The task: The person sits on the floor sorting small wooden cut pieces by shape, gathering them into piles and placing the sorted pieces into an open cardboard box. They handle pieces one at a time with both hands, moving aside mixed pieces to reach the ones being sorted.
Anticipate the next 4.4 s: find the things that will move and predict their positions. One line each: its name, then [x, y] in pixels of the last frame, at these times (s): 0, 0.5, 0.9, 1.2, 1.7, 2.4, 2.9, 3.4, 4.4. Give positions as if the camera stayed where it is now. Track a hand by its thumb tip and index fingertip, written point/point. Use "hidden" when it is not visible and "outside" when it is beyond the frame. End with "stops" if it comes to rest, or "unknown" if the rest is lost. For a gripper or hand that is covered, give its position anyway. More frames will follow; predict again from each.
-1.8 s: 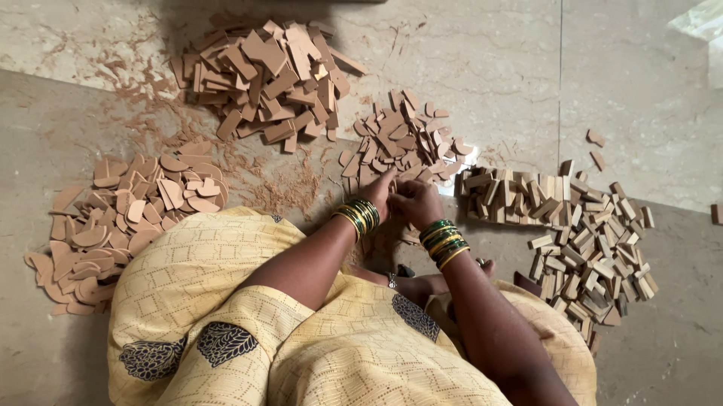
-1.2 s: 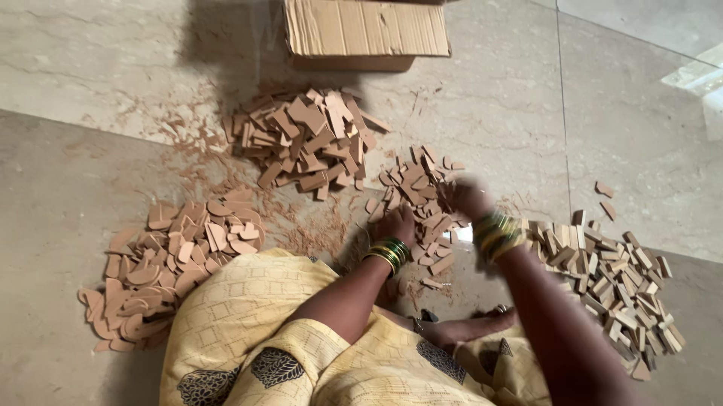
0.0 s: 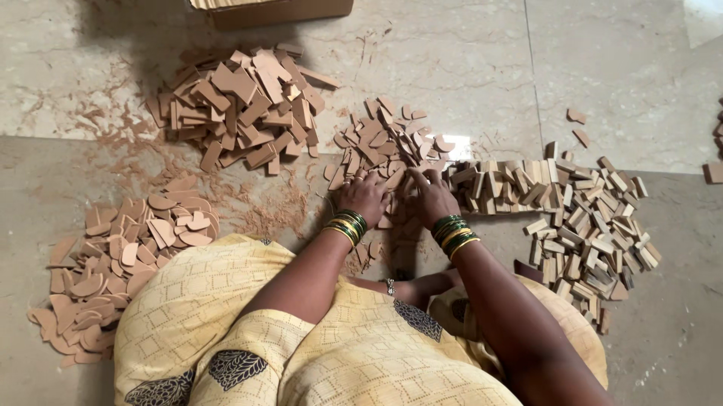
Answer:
left hand: [387, 202]/[386, 189] [380, 206]/[382, 204] [380, 170]/[386, 171] [373, 165]/[380, 166] [329, 144]/[334, 131] [367, 165]/[365, 163] [377, 187]/[376, 186] [380, 183]/[375, 182] [381, 168]/[380, 159]
right hand: [412, 199]/[411, 170] [403, 189]/[414, 189] [395, 182]/[394, 175] [400, 167]/[399, 156] [373, 156]/[380, 147] [373, 192]/[376, 169] [405, 199]/[406, 200] [408, 199]/[412, 202] [416, 158]/[421, 148]

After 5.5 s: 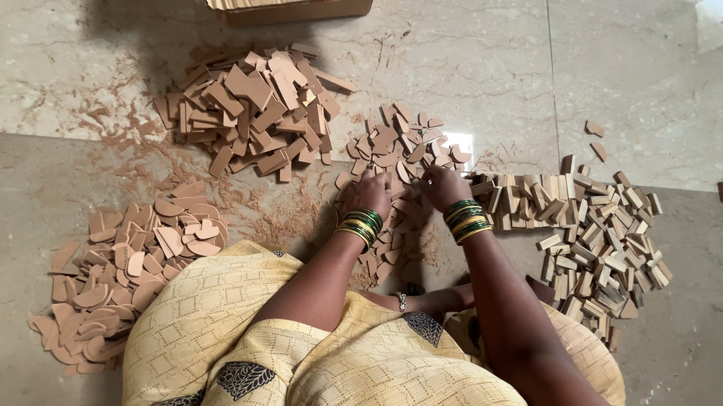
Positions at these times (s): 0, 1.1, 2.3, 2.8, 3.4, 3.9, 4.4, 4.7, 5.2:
pile of small brown cut pieces: [402, 164] [402, 164] [402, 164] [396, 186] [406, 202] [407, 202] [409, 221] [409, 217] [415, 230]
left hand: [388, 192]/[389, 188] [366, 143]/[394, 143] [373, 149]/[378, 146] [413, 219]/[377, 151] [387, 206]/[376, 147] [396, 222]/[380, 158] [389, 216]/[380, 160] [388, 191]/[379, 173] [413, 212]/[405, 180]
right hand: [414, 181]/[423, 179] [397, 175]/[401, 157] [336, 93]/[330, 68] [366, 124]/[380, 90] [381, 161]/[387, 152] [419, 145]/[431, 133] [389, 164]/[397, 159] [433, 232]/[430, 220] [445, 252]/[448, 238]

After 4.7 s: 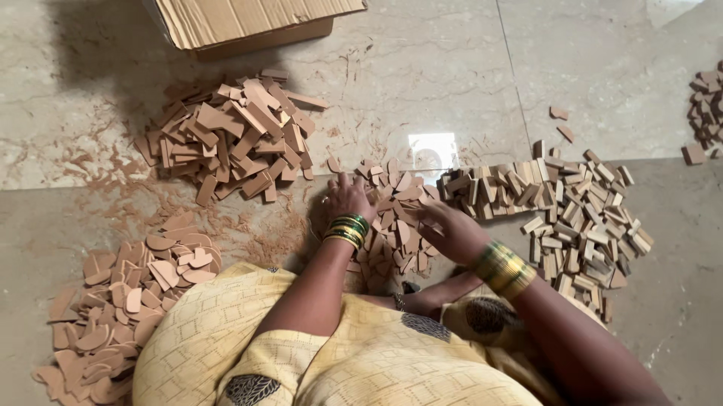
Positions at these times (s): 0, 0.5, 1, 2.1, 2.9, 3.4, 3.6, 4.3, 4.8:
pile of small brown cut pieces: [393, 220] [396, 228] [385, 230] [374, 221] [375, 219] [375, 219] [375, 219] [381, 211] [378, 237]
left hand: [372, 199]/[360, 183] [397, 216]/[385, 186] [394, 372]/[384, 372] [332, 220]/[324, 219] [386, 285]/[381, 282] [366, 234]/[366, 231] [356, 236]/[358, 228] [362, 216]/[361, 216] [347, 190]/[346, 195]
right hand: [418, 231]/[415, 221] [434, 249]/[434, 236] [428, 246]/[430, 220] [414, 208]/[413, 191] [415, 239]/[416, 238] [395, 223]/[397, 213] [411, 215]/[410, 205] [381, 235]/[384, 227] [385, 223]/[391, 217]

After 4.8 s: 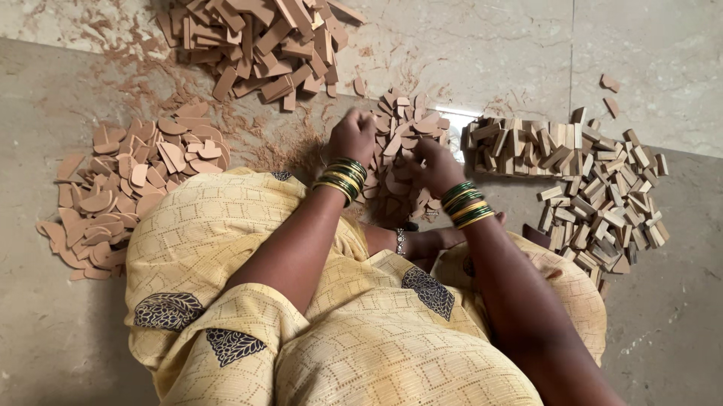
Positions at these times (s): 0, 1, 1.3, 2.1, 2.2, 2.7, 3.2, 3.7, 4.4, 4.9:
left hand: [369, 115]/[367, 121] [372, 118]/[373, 118] [373, 144]/[369, 136] [360, 112]/[355, 107] [341, 103]/[344, 97] [365, 112]/[373, 102] [364, 113]/[368, 111] [371, 109]/[381, 108] [365, 104]/[361, 104] [317, 71]/[312, 62]
right hand: [401, 156]/[408, 151] [416, 147]/[418, 144] [399, 173]/[409, 164] [385, 127]/[398, 113] [384, 129]/[395, 114] [376, 130]/[380, 103] [387, 122]/[393, 99] outside [455, 210]/[455, 201] [419, 164]/[422, 137]

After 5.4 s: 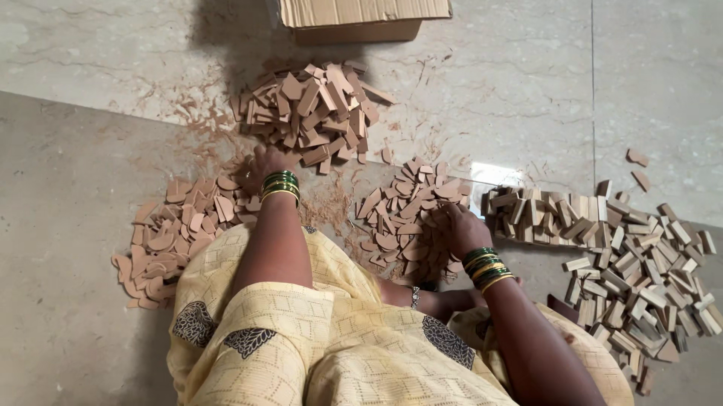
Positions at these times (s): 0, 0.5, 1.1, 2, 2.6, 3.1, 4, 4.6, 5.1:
left hand: [288, 160]/[272, 150] [291, 169]/[273, 147] [322, 142]/[320, 131] [376, 198]/[371, 185] [386, 199]/[380, 196] [380, 207]/[374, 203] [395, 225]/[382, 222] [389, 232]/[386, 230] [389, 239]/[389, 235]
right hand: [442, 224]/[444, 207] [437, 223]/[441, 207] [440, 213]/[445, 202] [427, 224]/[432, 217] [436, 211]/[430, 220] [413, 236]/[412, 220] [412, 231]/[414, 224] [408, 236]/[410, 228] [420, 247]/[425, 236]

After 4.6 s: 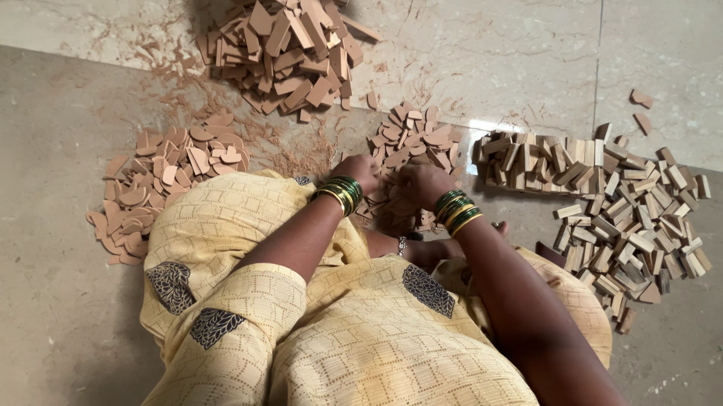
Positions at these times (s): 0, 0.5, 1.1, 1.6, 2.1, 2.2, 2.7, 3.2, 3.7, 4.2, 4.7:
left hand: [377, 182]/[374, 180] [377, 189]/[377, 185] [373, 177]/[376, 175] [386, 166]/[385, 167] [386, 207]/[390, 190] [395, 196]/[391, 194] [391, 167]/[392, 169] [371, 158]/[369, 156] [371, 149]/[373, 169] [375, 148]/[370, 145] [370, 157]/[367, 160]
right hand: [397, 185]/[399, 178] [409, 196]/[415, 186] [396, 199]/[400, 183] [440, 180]/[436, 167] [398, 206]/[405, 201] [409, 190]/[415, 186] [438, 180]/[452, 183] [434, 173]/[441, 177] [429, 183]/[433, 179] [459, 163]/[455, 165] [429, 187]/[440, 177]

